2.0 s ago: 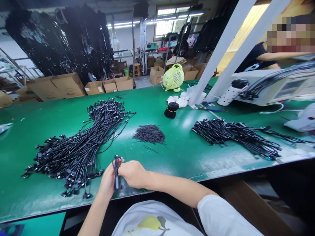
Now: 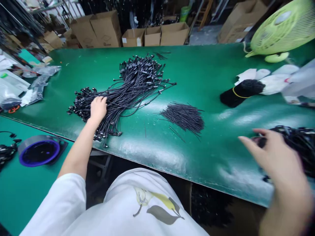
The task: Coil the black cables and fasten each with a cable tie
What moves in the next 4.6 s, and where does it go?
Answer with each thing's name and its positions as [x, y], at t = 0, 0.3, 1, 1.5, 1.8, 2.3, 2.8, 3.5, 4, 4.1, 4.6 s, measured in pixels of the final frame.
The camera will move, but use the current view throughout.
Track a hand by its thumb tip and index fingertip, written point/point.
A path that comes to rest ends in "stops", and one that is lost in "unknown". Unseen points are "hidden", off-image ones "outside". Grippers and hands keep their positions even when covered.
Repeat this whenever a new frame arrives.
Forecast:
black cable: [261, 140] [300, 137] hidden hidden hidden hidden hidden hidden hidden hidden hidden
black cable: hidden [119, 92] [123, 122] [148, 98] [143, 129] [151, 135] [130, 119] [141, 135] [140, 138] [142, 141] [146, 149]
left hand: [109, 104]/[110, 100] [101, 94]/[102, 95] [104, 114]/[112, 112] [86, 120]/[88, 123] [116, 125]/[120, 124] [135, 147]/[141, 145] [117, 123]/[122, 123] [134, 137]/[138, 140] [138, 141]/[141, 144] [142, 145]/[145, 145] [147, 157]/[147, 157]
right hand: [225, 137]/[230, 131] [291, 136]/[288, 124] [131, 125]/[127, 123] [203, 92]/[201, 93] [166, 139]/[171, 141] [162, 126]/[169, 122] [155, 152]/[159, 154] [148, 128]/[151, 124] [148, 128]/[150, 137] [143, 133]/[147, 139] [142, 131]/[145, 130]

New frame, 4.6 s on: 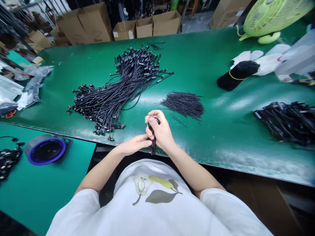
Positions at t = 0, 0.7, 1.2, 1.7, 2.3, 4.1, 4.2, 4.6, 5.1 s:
black cable: [153, 136] [154, 136] [157, 138] [160, 137] [161, 144] [152, 130] [151, 134] [149, 138] [146, 122]
thin black cable tie: hidden hidden hidden hidden hidden hidden [147, 128] [147, 135] [145, 121]
left hand: [154, 143]/[154, 144] [159, 143]/[159, 150] [158, 137]/[159, 146] [158, 138]/[159, 145] [164, 144]/[159, 151] unknown
right hand: [148, 118]/[151, 117] [150, 123]/[152, 122] [159, 117]/[155, 121] [163, 114]/[161, 119] [165, 127]/[164, 128] [152, 137]/[148, 139] [151, 139]/[150, 143] [149, 142]/[153, 150] [147, 124]/[146, 127]

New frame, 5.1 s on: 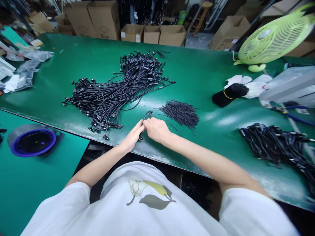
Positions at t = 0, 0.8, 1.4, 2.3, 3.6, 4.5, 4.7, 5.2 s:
black cable: [145, 125] [138, 133] [144, 132] [164, 139] hidden hidden hidden hidden
thin black cable tie: [144, 124] [140, 133] [144, 133] hidden hidden hidden hidden hidden
right hand: [145, 127]/[144, 130] [142, 135]/[143, 140] [147, 133]/[145, 137] [162, 133]/[167, 120] unknown

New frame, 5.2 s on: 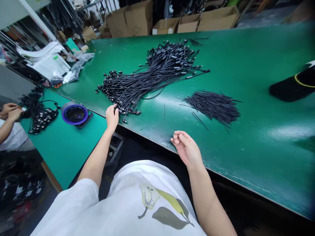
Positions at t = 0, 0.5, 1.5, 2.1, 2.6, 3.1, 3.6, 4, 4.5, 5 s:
black cable: hidden hidden hidden hidden [157, 52] [159, 20] [150, 85] [149, 97] [150, 103] [153, 104]
left hand: [117, 110]/[117, 105] [133, 104]/[137, 99] [127, 103]/[128, 103] [149, 96]/[148, 97] [143, 35]/[146, 34] [130, 78]/[131, 87] [127, 80]/[131, 86] [130, 91]/[136, 93] [148, 99]/[153, 105] [148, 100]/[151, 114]
right hand: [178, 135]/[175, 134] [156, 118]/[152, 117] [134, 113]/[132, 105] [185, 113]/[181, 109] [169, 55]/[166, 58] outside unknown

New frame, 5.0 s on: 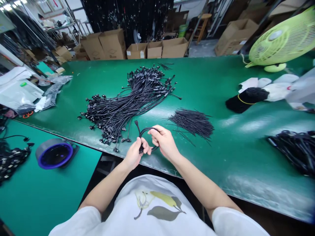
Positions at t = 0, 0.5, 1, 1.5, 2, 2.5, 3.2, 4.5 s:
black cable: [147, 138] [155, 147] [160, 150] [151, 143] [167, 145] [165, 143] [161, 155] [156, 143]
thin black cable tie: hidden hidden hidden [187, 137] [185, 138] [162, 147] hidden [157, 143]
left hand: [142, 136]/[146, 147] [154, 153]/[156, 163] [160, 151]/[162, 158] [154, 146]/[153, 151] [168, 146]/[169, 146] [162, 147]/[164, 139] [162, 155]/[159, 145] [160, 148]/[158, 139]
right hand: [150, 129]/[149, 134] [159, 131]/[148, 137] [169, 122]/[158, 132] [189, 141]/[189, 140] [189, 146]/[190, 148] [165, 151]/[164, 153] [162, 158]/[163, 158] [158, 142]/[160, 149]

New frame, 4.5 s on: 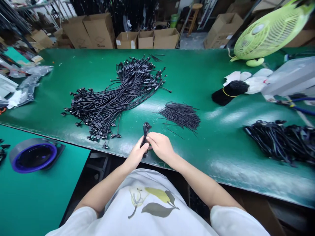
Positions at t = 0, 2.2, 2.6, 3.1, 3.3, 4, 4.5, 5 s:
black cable: [146, 138] [264, 129] hidden hidden hidden hidden hidden hidden
black cable: hidden [118, 82] [117, 60] [133, 59] [134, 67] [118, 108] [172, 80] [162, 151]
left hand: [149, 142]/[148, 133] [108, 90]/[109, 90] [106, 51]/[110, 52] outside [128, 75]/[131, 59] [67, 50]/[76, 69] [92, 72]/[86, 75] [154, 129]/[153, 133]
right hand: [148, 136]/[150, 143] [257, 135]/[258, 127] [180, 118]/[175, 118] [131, 91]/[131, 77] [126, 70]/[121, 83] [154, 144]/[145, 146] [239, 100]/[245, 83] [168, 139]/[161, 136]

